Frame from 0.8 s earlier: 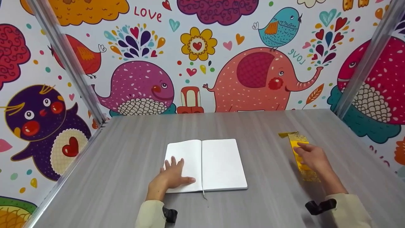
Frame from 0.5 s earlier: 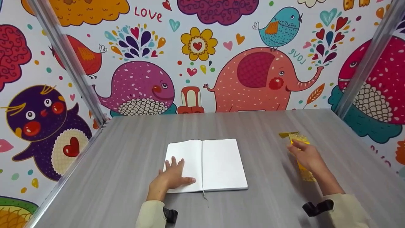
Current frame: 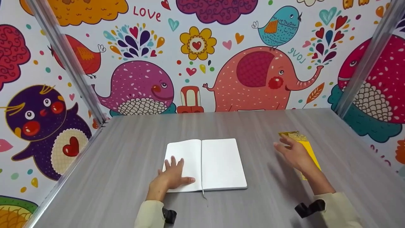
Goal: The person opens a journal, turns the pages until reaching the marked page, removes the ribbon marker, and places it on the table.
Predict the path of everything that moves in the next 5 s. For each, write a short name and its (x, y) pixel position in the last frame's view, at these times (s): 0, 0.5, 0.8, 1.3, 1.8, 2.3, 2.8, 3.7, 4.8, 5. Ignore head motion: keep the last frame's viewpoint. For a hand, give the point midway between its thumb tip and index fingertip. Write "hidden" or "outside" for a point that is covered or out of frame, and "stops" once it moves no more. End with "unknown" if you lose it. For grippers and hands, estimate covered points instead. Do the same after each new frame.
right hand: (276, 141) (258, 142) (249, 148) (242, 156) (239, 163) (238, 169) stops

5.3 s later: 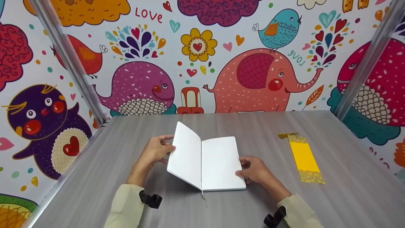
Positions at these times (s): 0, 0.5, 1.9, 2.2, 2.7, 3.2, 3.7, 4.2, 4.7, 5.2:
green journal with blank pages: (205, 161) (209, 160) (221, 160) (221, 159) (222, 161) stops
left hand: (174, 145) (182, 142) (217, 141) (224, 148) (233, 161) unknown

